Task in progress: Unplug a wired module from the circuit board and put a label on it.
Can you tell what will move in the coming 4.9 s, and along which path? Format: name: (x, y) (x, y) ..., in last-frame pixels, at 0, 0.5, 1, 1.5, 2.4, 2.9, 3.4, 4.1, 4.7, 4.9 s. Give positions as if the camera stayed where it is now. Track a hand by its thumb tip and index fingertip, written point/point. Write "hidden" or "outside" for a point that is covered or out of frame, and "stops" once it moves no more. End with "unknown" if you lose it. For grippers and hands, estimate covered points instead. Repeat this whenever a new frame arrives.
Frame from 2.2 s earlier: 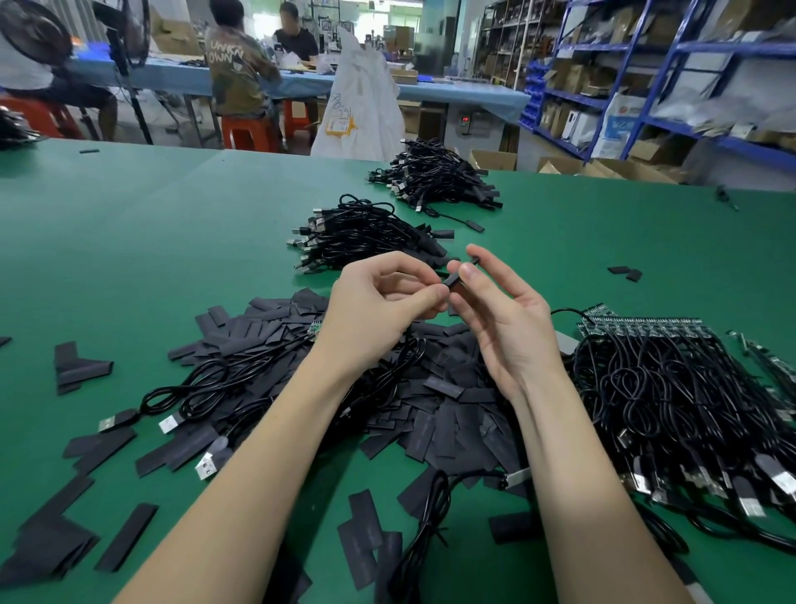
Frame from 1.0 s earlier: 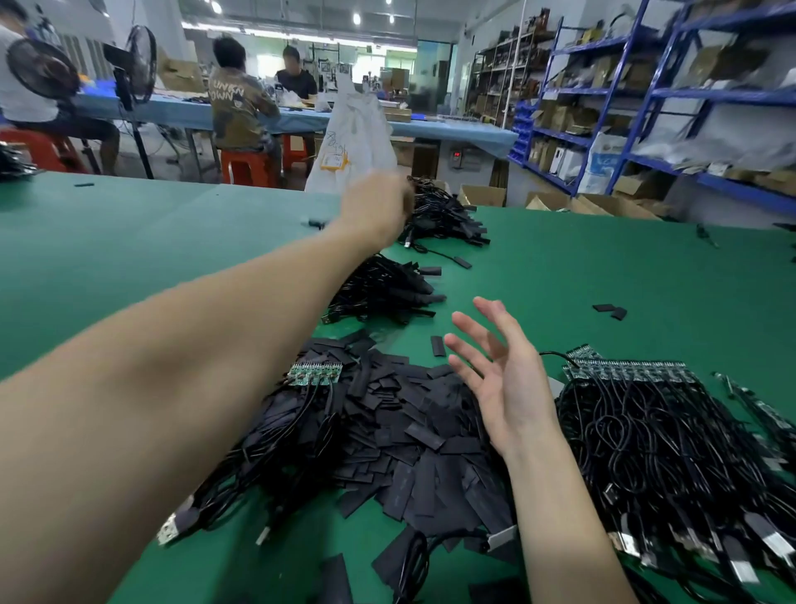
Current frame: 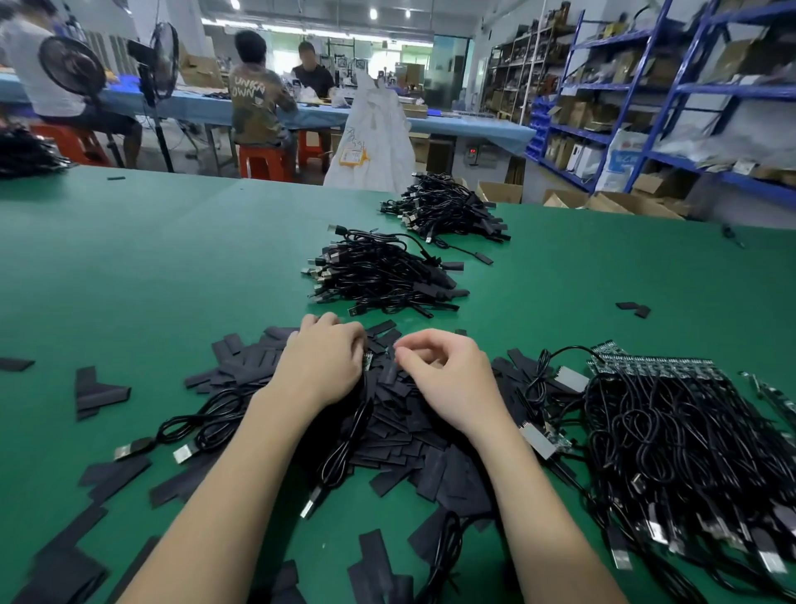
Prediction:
black USB cable with small green module: (368, 361) (380, 338) (382, 341) (385, 350) (430, 322) hidden hidden (442, 332) (452, 335) (458, 337)
flat black sleeve label: hidden hidden hidden hidden hidden hidden (314, 305) (451, 341) (476, 329) (490, 321)
green circuit board strip with black cables: (356, 352) (370, 344) (376, 340) (380, 348) (359, 361) (349, 367) (349, 367) hidden hidden hidden
left hand: (357, 335)/(361, 338) (377, 304)/(367, 336) (374, 289)/(354, 346) (372, 297)/(360, 354) (422, 324)/(427, 334) unknown
right hand: (398, 349)/(394, 351) (375, 346)/(379, 347) (376, 350)/(380, 353) (377, 365)/(379, 365) (439, 321)/(443, 323) (295, 350)/(268, 355) (318, 298)/(307, 296) (444, 344)/(453, 339) (472, 338)/(471, 321) (487, 328)/(490, 313)

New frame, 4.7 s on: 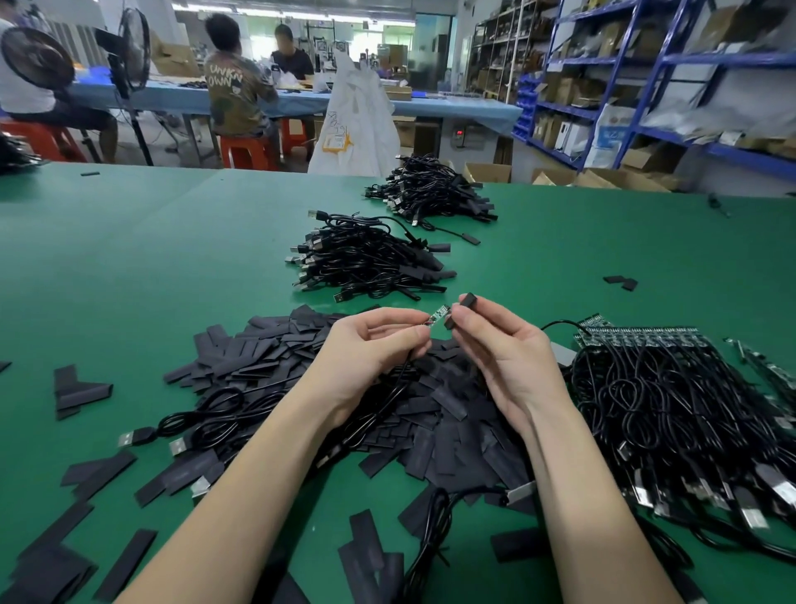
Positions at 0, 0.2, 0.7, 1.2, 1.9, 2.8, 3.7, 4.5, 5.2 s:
black USB cable with small green module: (438, 315) (444, 317) (449, 320) (448, 319) (448, 318) (447, 315) (447, 314) (461, 206) (423, 273)
flat black sleeve label: (461, 308) (475, 299) (473, 298) (463, 306) (458, 309) (458, 309) (452, 310) (473, 202) (430, 275)
left hand: (427, 335)/(430, 323) (433, 337)/(434, 329) (434, 339)/(438, 332) (439, 340)/(435, 324) (442, 338)/(435, 329) (443, 334)/(436, 325) (439, 335)/(432, 325) (436, 220)/(439, 216) (414, 271)/(411, 268)
right hand: (457, 317)/(456, 301) (472, 306)/(475, 291) (471, 305)/(476, 290) (460, 308)/(461, 299) (453, 312)/(454, 303) (452, 317)/(444, 307) (453, 309)/(454, 289) (519, 285)/(499, 276) (514, 293)/(484, 292)

